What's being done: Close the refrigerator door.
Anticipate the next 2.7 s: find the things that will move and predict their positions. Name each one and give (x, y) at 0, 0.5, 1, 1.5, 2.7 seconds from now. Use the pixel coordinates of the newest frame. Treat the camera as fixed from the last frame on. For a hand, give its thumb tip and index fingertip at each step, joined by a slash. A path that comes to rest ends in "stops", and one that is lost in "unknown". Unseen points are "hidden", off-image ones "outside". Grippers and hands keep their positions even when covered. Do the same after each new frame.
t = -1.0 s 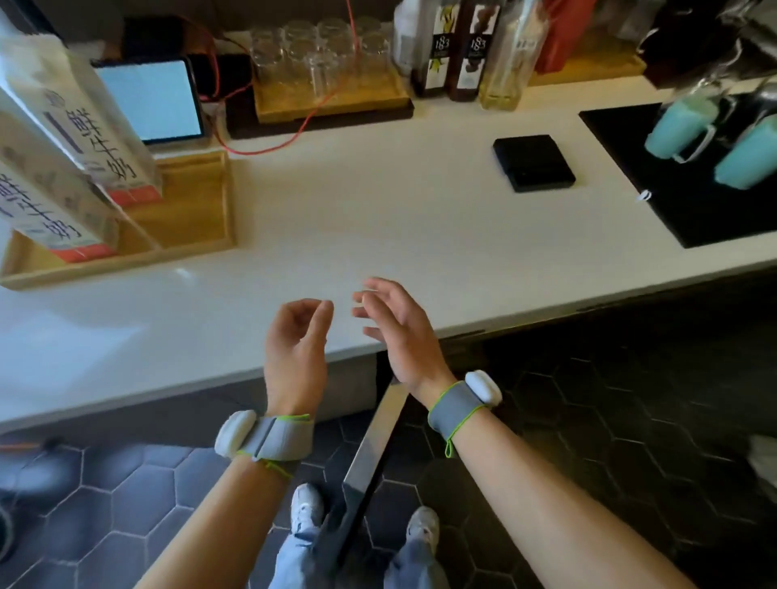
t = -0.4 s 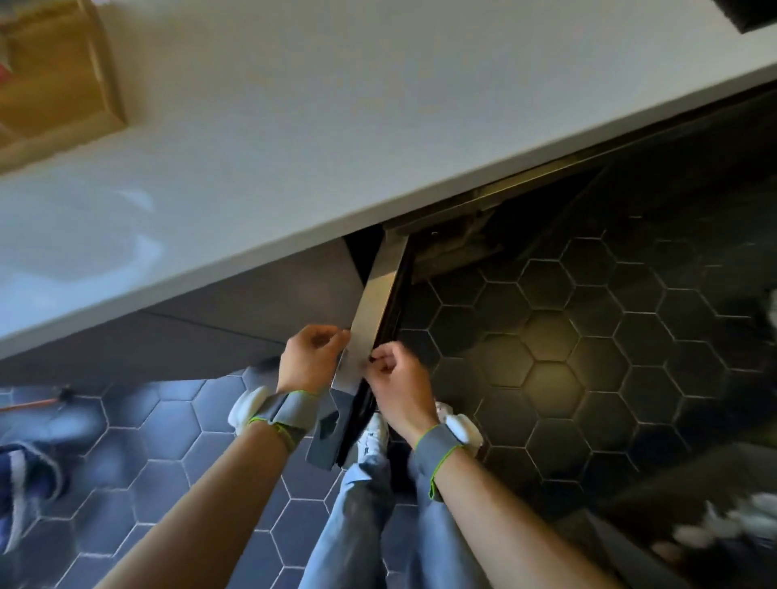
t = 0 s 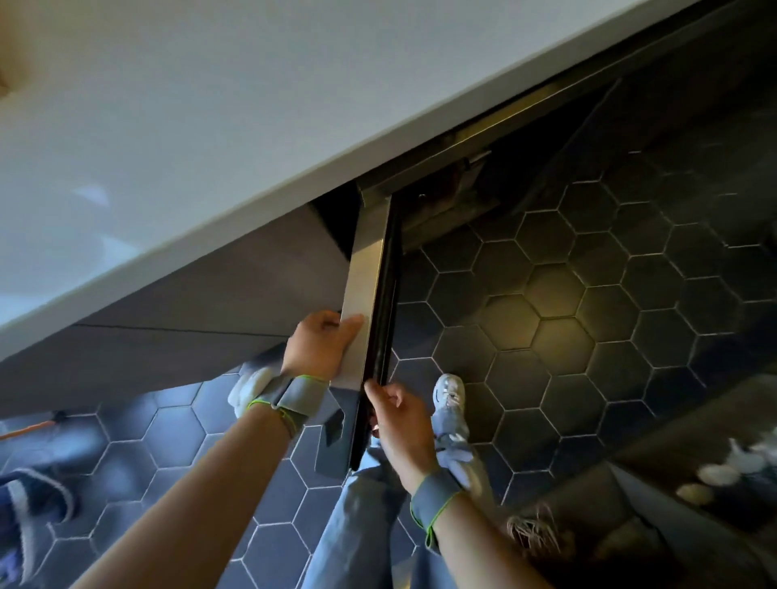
stainless steel refrigerator door: (362, 338) (449, 301) (542, 213) (574, 134) (550, 112)
left hand: (361, 313)/(350, 326) (451, 300)/(444, 308) (513, 221)/(500, 228) (509, 155)/(498, 166) (509, 163)/(509, 158)
right hand: (366, 380)/(371, 407) (493, 363)/(504, 375) (621, 241)/(625, 243) (608, 117)/(612, 136) (626, 77)/(593, 91)

